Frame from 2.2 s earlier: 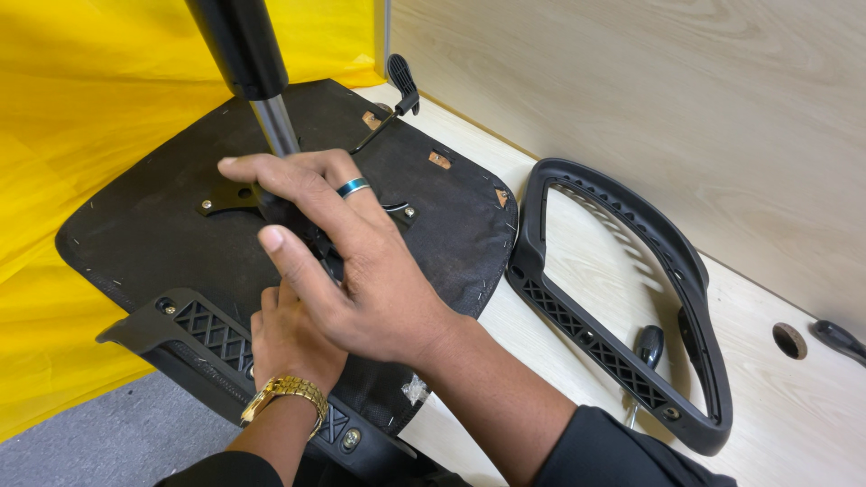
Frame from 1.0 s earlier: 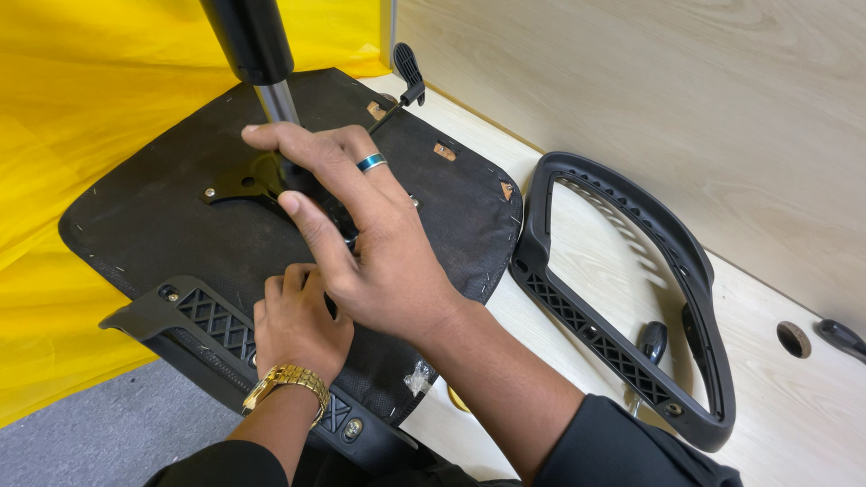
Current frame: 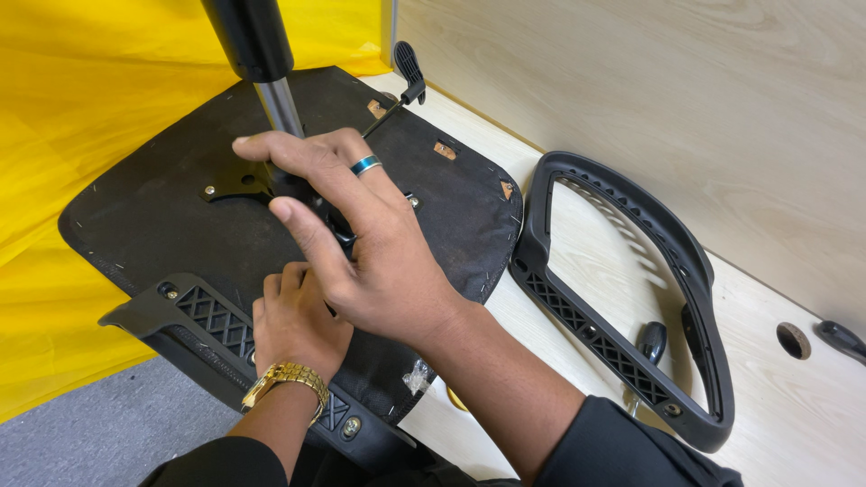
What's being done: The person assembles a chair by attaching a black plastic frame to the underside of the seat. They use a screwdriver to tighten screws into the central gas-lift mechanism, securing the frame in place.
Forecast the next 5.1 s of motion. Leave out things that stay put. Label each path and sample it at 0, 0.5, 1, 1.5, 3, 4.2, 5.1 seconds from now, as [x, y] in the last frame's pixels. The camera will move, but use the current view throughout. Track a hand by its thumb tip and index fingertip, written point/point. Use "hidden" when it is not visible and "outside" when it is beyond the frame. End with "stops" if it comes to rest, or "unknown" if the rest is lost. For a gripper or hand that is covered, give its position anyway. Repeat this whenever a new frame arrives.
black-handled screwdriver: [307, 203] [302, 205] [298, 205] [293, 211] [311, 200] [335, 194] [272, 230]
left hand: [348, 309]/[320, 273] [350, 311]/[318, 275] [343, 307]/[316, 276] [346, 305]/[319, 279] [348, 306]/[322, 274] [343, 292]/[331, 278] [347, 309]/[321, 276]
right hand: [276, 207]/[248, 145] [273, 219]/[248, 156] [272, 222]/[247, 155] [262, 223]/[231, 161] [284, 211]/[263, 146] [306, 206]/[302, 143] [244, 254]/[209, 191]

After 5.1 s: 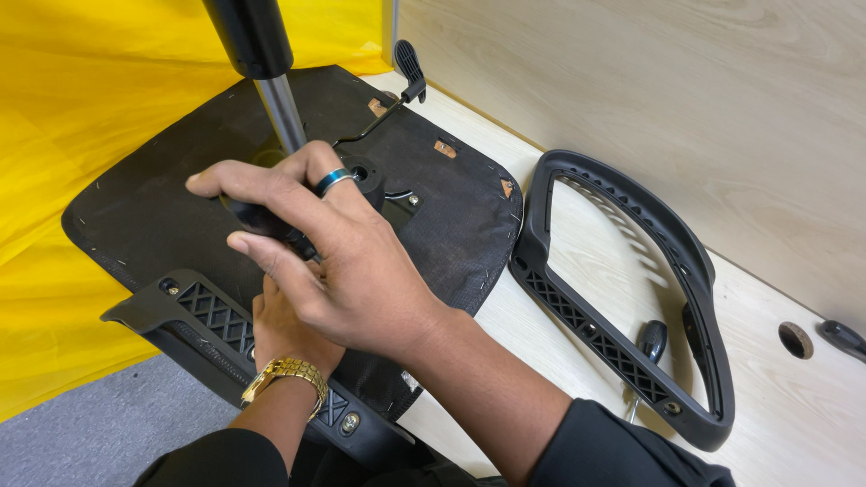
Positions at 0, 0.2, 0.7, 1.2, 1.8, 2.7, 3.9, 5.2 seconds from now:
black-handled screwdriver: [275, 227] [285, 222] [277, 220] [316, 194] [299, 199] [294, 199] [314, 189] [268, 235]
right hand: [246, 249]/[212, 188] [266, 243]/[233, 177] [256, 230]/[220, 167] [290, 195]/[266, 132] [277, 208]/[244, 150] [276, 211]/[228, 138] [285, 204]/[260, 134] [237, 241]/[196, 192]

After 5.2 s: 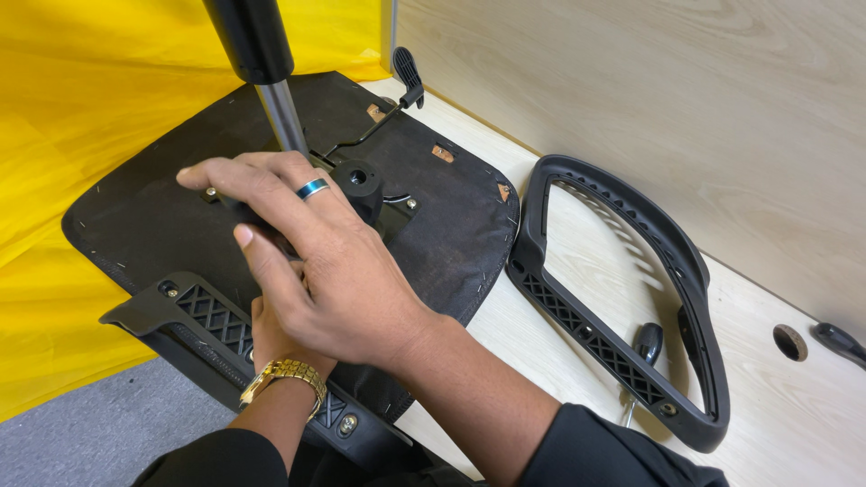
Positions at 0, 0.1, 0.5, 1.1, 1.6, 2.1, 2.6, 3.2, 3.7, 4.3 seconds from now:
black-handled screwdriver: [271, 234] [275, 230] [315, 192] [318, 184] [329, 182] [325, 187] [322, 186] [295, 211] [284, 213] [287, 214]
right hand: [243, 237]/[205, 187] [249, 232]/[212, 184] [295, 197]/[261, 144] [288, 190]/[268, 131] [297, 185]/[280, 130] [297, 196]/[276, 139] [302, 195]/[277, 127] [260, 222]/[232, 160] [257, 227]/[225, 160] [262, 220]/[225, 167]

